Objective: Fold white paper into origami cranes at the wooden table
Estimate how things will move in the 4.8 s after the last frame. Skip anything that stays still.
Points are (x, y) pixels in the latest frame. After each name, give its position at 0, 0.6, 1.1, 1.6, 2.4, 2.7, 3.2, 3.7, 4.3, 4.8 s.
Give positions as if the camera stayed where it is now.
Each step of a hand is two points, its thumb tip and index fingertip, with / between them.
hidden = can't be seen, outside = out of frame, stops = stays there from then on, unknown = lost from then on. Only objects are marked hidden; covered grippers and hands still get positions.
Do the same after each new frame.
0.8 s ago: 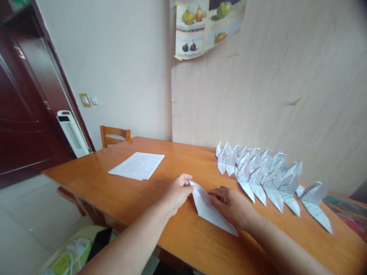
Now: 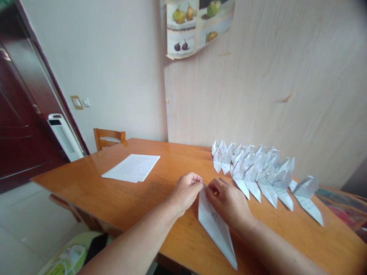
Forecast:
partly folded white paper: (214, 224) (213, 220) (211, 221) (210, 222) (209, 217) (210, 222) (211, 224) (208, 222) (204, 218) (208, 222)
left hand: (202, 187)/(203, 182) (202, 183)/(201, 185) (202, 184)/(199, 185) (202, 181)/(201, 185) (196, 179)/(195, 183) (194, 184)/(195, 186) (192, 185)/(192, 186) (198, 205)/(208, 200) (199, 212)/(204, 205) (199, 214)/(205, 205)
right hand: (209, 189)/(211, 193) (211, 181)/(211, 192) (206, 186)/(209, 197) (204, 189)/(209, 199) (209, 205)/(211, 206) (209, 216)/(211, 216) (212, 217)/(211, 218) (211, 217)/(210, 218) (210, 218)/(211, 218) (211, 220)/(213, 218)

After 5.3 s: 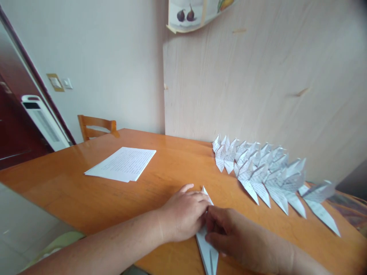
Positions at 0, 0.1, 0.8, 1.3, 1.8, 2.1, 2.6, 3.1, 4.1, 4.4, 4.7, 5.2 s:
partly folded white paper: (206, 232) (205, 230) (213, 230) (214, 229) (215, 231) (215, 231) (213, 230) (208, 229) stops
left hand: (206, 217)/(213, 214) (211, 220)/(214, 215) (215, 232)/(211, 222) (215, 233)/(211, 221) (216, 233)/(211, 221) (215, 233)/(212, 220) (215, 233)/(212, 219) (216, 248)/(216, 205) (216, 256)/(213, 219) (217, 255)/(214, 225) (216, 255)/(215, 222) (216, 255)/(211, 226)
right hand: (215, 240)/(213, 239) (216, 244)/(215, 245) (215, 193)/(218, 199) (213, 192)/(218, 198) (212, 190)/(219, 197) (213, 188)/(221, 196) (213, 187)/(220, 194) (216, 197)/(215, 206) (213, 194)/(210, 187) (215, 186)/(215, 181) (218, 181)/(219, 183) (223, 224)/(226, 214)

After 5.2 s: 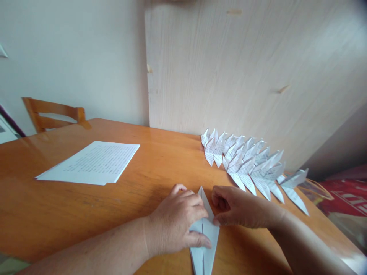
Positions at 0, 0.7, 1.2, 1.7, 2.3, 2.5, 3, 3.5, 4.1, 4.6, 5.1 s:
left hand: (213, 256)/(205, 225) (212, 255)/(202, 225) (215, 249)/(211, 202) (210, 246)/(205, 177) (209, 253)/(208, 181) (210, 256)/(204, 203) (214, 256)/(207, 212) (216, 248)/(207, 211) stops
right hand: (217, 221)/(219, 210) (206, 193)/(215, 198) (209, 198)/(220, 203) (201, 232)/(196, 245) (205, 209)/(195, 207) (204, 199)/(199, 199) (211, 191)/(202, 191) (211, 192)/(202, 197) (210, 192)/(205, 199) (210, 191)/(204, 194) (211, 191)/(203, 191)

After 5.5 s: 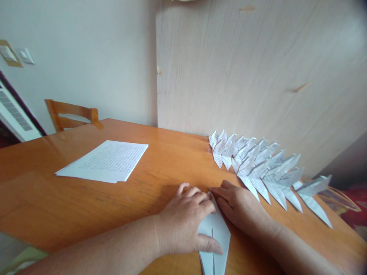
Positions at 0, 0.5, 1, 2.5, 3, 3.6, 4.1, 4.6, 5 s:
partly folded white paper: (214, 231) (214, 233) (214, 235) (213, 235) (213, 232) (201, 217) (205, 209) (209, 206) (204, 196)
left hand: (228, 254)/(216, 216) (227, 253)/(214, 212) (227, 253)/(213, 211) (204, 219)/(212, 210) (208, 221)/(201, 207) (204, 190)/(198, 193) (204, 189)/(199, 186) (219, 211)/(211, 199) (208, 190)/(208, 195)
right hand: (218, 195)/(214, 201) (217, 208)/(230, 218) (217, 226)/(231, 227) (232, 224)/(231, 220) (218, 205)/(222, 210) (215, 195)/(214, 200) (215, 199)/(218, 212) (221, 190)/(216, 206) (222, 186)/(224, 198)

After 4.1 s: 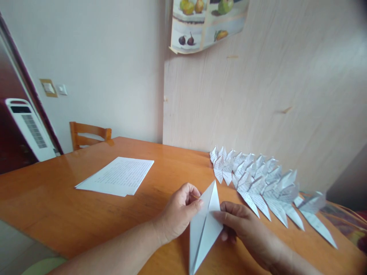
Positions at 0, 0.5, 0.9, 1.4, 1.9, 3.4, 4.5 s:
partly folded white paper: (205, 222) (208, 217) (204, 209) (211, 221) (212, 233) (215, 235) (217, 238)
left hand: (204, 201)/(199, 199) (217, 222)/(211, 212) (207, 203)/(208, 209) (208, 209)/(208, 202) (200, 222)/(207, 216) (216, 268)/(213, 220) (221, 257)/(206, 223)
right hand: (214, 212)/(218, 225) (218, 202)/(215, 218) (220, 199)/(223, 212) (219, 202)/(216, 195) (218, 213)/(213, 206) (226, 210)/(216, 202) (232, 239)/(219, 225)

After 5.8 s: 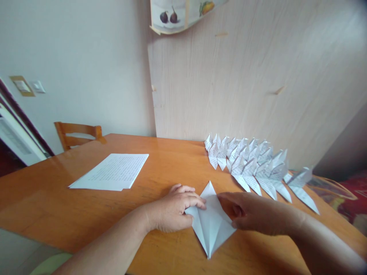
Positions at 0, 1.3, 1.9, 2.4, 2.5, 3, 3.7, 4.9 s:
partly folded white paper: (210, 219) (211, 213) (210, 212) (207, 206) (207, 205) (203, 208) (203, 210) (206, 202)
left hand: (189, 219)/(209, 212) (205, 218)/(211, 212) (206, 236)/(209, 201) (210, 227)/(206, 191) (209, 226)/(206, 190) (193, 203)/(201, 201) (194, 203)/(202, 188) (190, 182)/(196, 183)
right hand: (241, 223)/(223, 212) (229, 219)/(227, 230) (231, 217)/(224, 225) (224, 207)/(222, 210) (224, 206)/(221, 209) (220, 207)/(214, 205) (214, 199)/(213, 204) (213, 191)/(213, 195)

